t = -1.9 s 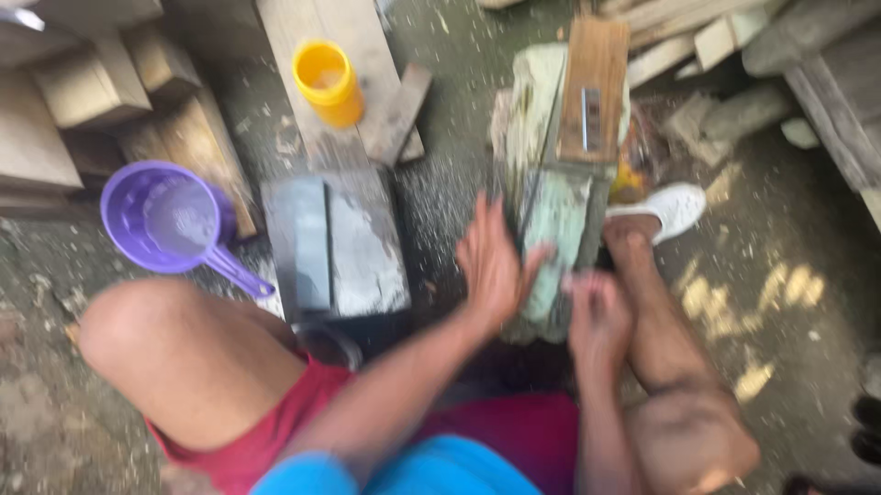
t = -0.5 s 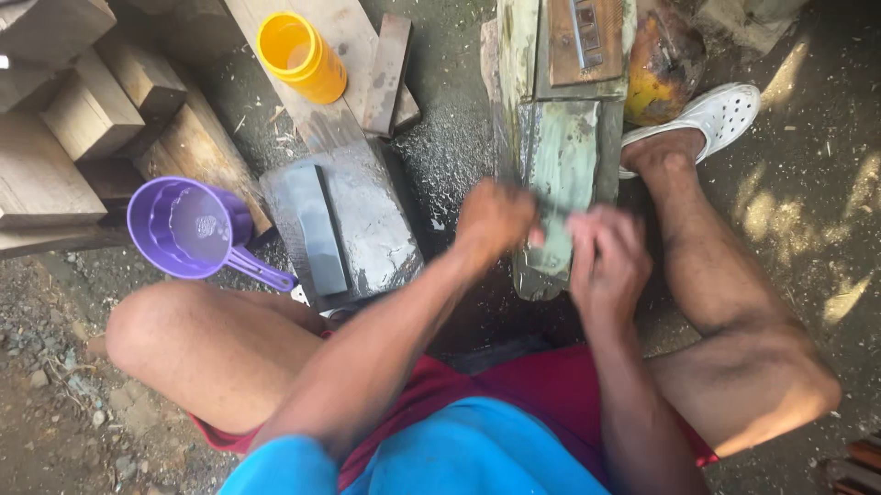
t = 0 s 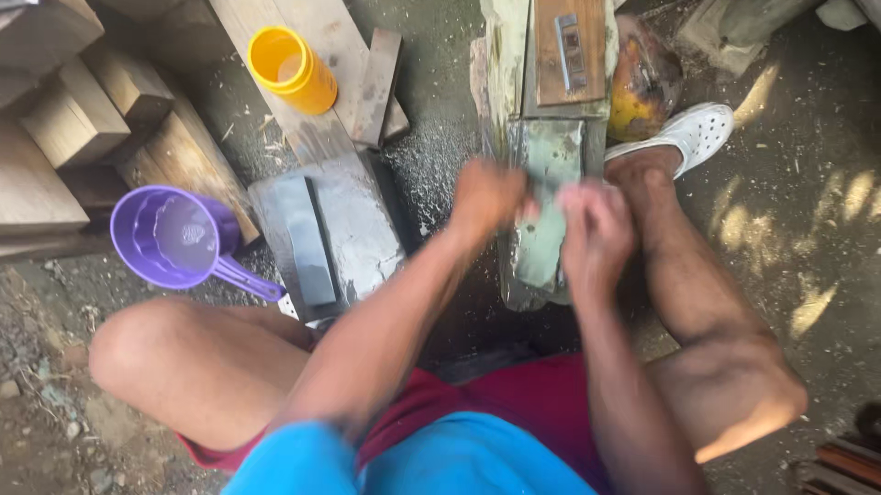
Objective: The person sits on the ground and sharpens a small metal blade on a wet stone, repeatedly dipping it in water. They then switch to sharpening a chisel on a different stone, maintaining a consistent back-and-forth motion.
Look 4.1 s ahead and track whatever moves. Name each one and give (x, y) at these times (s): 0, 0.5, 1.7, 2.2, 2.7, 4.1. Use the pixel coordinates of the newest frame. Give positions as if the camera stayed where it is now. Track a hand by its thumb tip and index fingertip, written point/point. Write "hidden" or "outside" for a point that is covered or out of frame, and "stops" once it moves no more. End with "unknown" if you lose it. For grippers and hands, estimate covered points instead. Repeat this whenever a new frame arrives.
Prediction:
small slotted metal planer blade: (545, 194) (551, 170) (180, 168) outside hidden hidden
small slotted metal planer blade: (570, 52) (570, 52) hidden hidden (580, 49) (564, 239)
left hand: (527, 186)/(529, 195) (533, 179)/(532, 193) (188, 171)/(203, 177) outside outside (546, 236)/(545, 229)
right hand: (573, 213)/(570, 213) (575, 204)/(571, 204) (402, 276)/(396, 264) (507, 263)/(503, 262) (600, 83)/(617, 81) (597, 261)/(595, 240)

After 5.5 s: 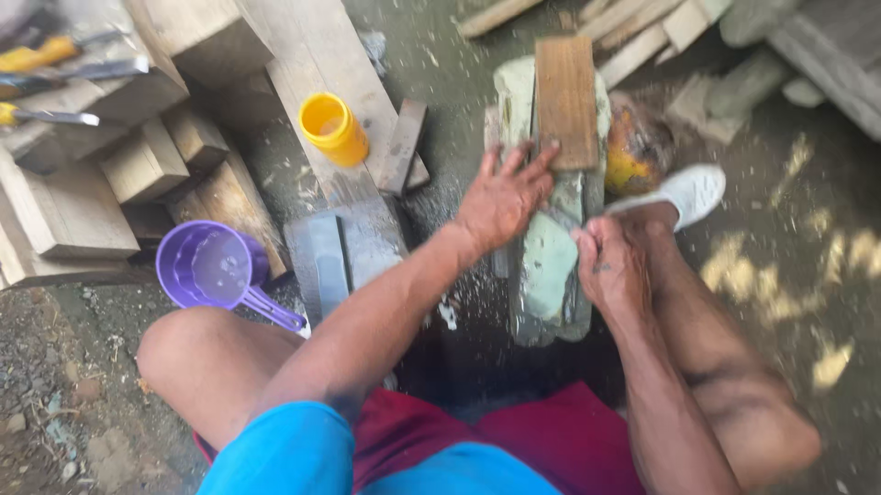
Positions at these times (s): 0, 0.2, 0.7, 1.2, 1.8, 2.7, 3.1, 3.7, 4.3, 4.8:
small slotted metal planer blade: (562, 219) (566, 213) (564, 239) (569, 219) (569, 206) (572, 217) (573, 175) (552, 269) (560, 263) (556, 215)
left hand: (539, 201)/(544, 184) (539, 181)/(552, 160) (546, 213)/(554, 201) (534, 202)/(542, 192) (545, 195)/(552, 193) (549, 207)/(567, 198) (543, 185)/(550, 179) (535, 254)/(543, 247) (531, 242)/(548, 219) (534, 213)/(547, 200)
right hand: (580, 230)/(588, 228) (585, 233)/(593, 236) (584, 252)/(594, 257) (577, 261)/(581, 269) (582, 230)/(590, 240) (588, 234)/(594, 243) (589, 201)/(594, 210) (572, 284)/(578, 289) (575, 273)/(580, 278) (575, 240)/(579, 244)

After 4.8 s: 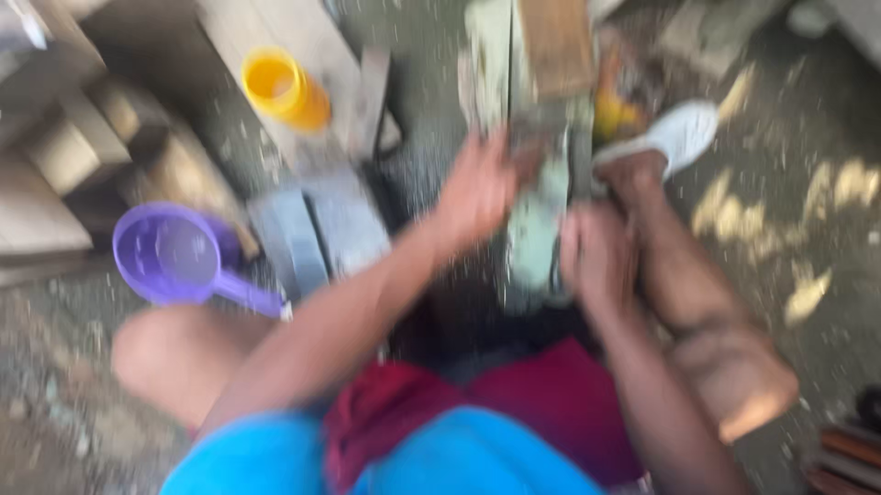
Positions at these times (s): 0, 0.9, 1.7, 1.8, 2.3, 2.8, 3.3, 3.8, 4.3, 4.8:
small slotted metal planer blade: (551, 197) (547, 224) (558, 245) (558, 236) hidden hidden hidden hidden hidden hidden
left hand: (526, 197)/(540, 181) (528, 202)/(537, 182) (469, 308)/(464, 288) (457, 328)/(461, 304) outside/(432, 467) (411, 398)/(417, 329) (402, 350)/(412, 275) (422, 295)/(418, 251) stops
right hand: (570, 223)/(574, 226) (571, 241)/(575, 246) (566, 233)/(583, 206) (553, 249)/(558, 217) (545, 244)/(561, 220) (540, 255)/(551, 221) (560, 207)/(574, 186) (571, 176)/(585, 149) (565, 192)/(575, 158) (558, 209)/(568, 176)

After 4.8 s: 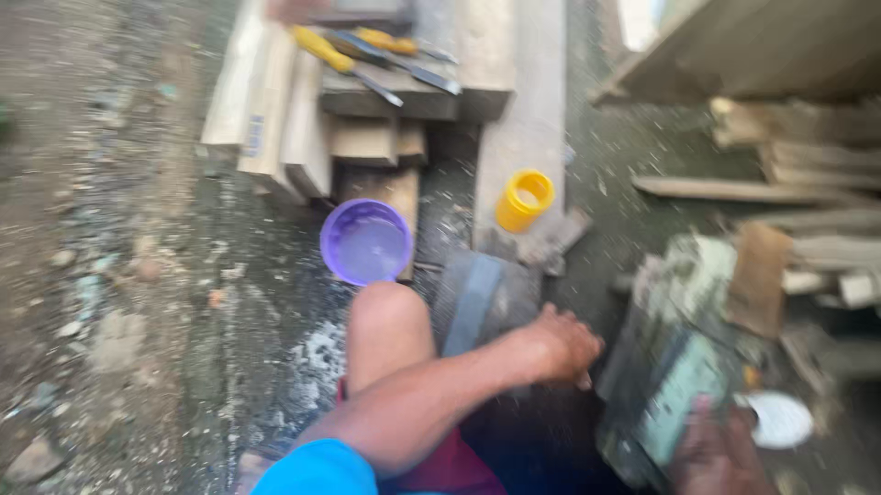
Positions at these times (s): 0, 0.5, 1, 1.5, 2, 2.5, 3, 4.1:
left hand: (583, 385)/(583, 354) (579, 401)/(589, 362) (577, 404)/(585, 366) (567, 411)/(572, 374) (575, 415)/(584, 378) (585, 418)/(592, 381) (592, 415)/(598, 379) (655, 432)/(656, 453)
right hand: (707, 392)/(722, 372) (722, 377)/(726, 378) (699, 425)/(705, 402) (714, 393)/(722, 376) (711, 401)/(723, 373) (700, 428)/(711, 400) (686, 443)/(700, 417) (681, 481)/(692, 473)

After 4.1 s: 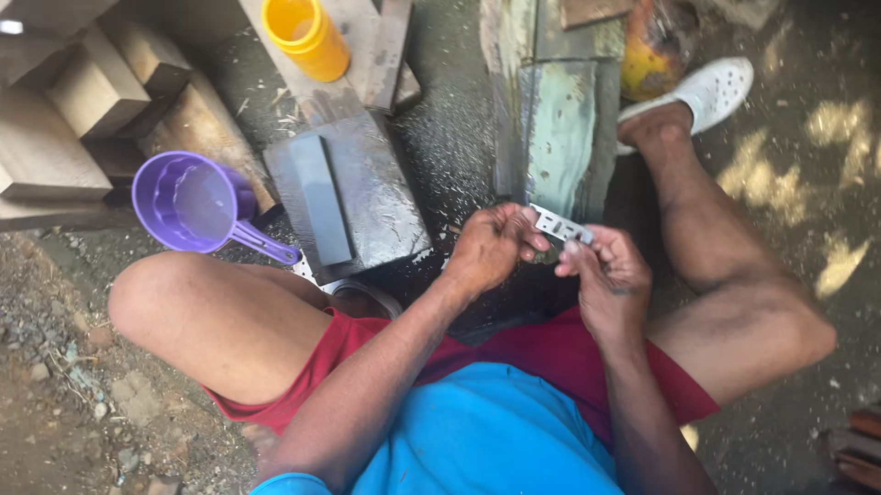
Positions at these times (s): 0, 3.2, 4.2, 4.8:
small slotted metal planer blade: (560, 227) (567, 109) (593, 92) (581, 151)
left hand: (533, 211)/(544, 229) (560, 93)/(561, 129) (585, 90)/(506, 37) (580, 128)/(496, 67)
right hand: (573, 243)/(584, 227) (595, 114)/(591, 117) (599, 129)/(610, 145) (582, 173)/(597, 190)

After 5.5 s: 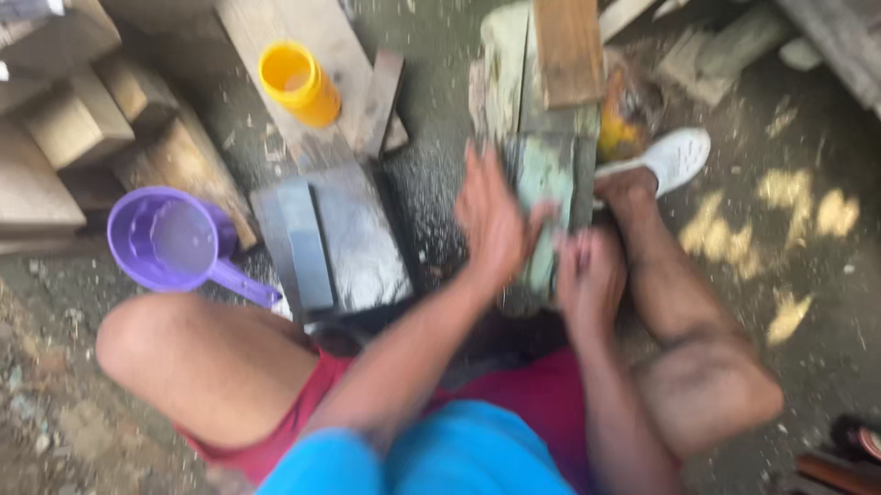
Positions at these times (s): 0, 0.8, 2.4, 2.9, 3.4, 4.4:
small slotted metal planer blade: (553, 227) (551, 265) (530, 307) (536, 227) (545, 189) (548, 199)
left hand: (553, 208)/(483, 148) (550, 243)/(481, 180) (510, 283)/(506, 269) (524, 224)/(519, 240) (523, 190)/(522, 210) (526, 203)/(526, 220)
right hand: (563, 244)/(575, 254) (557, 282)/(570, 293) (560, 293)/(554, 292) (568, 242)/(563, 242) (571, 207)/(567, 206) (574, 217)/(569, 218)

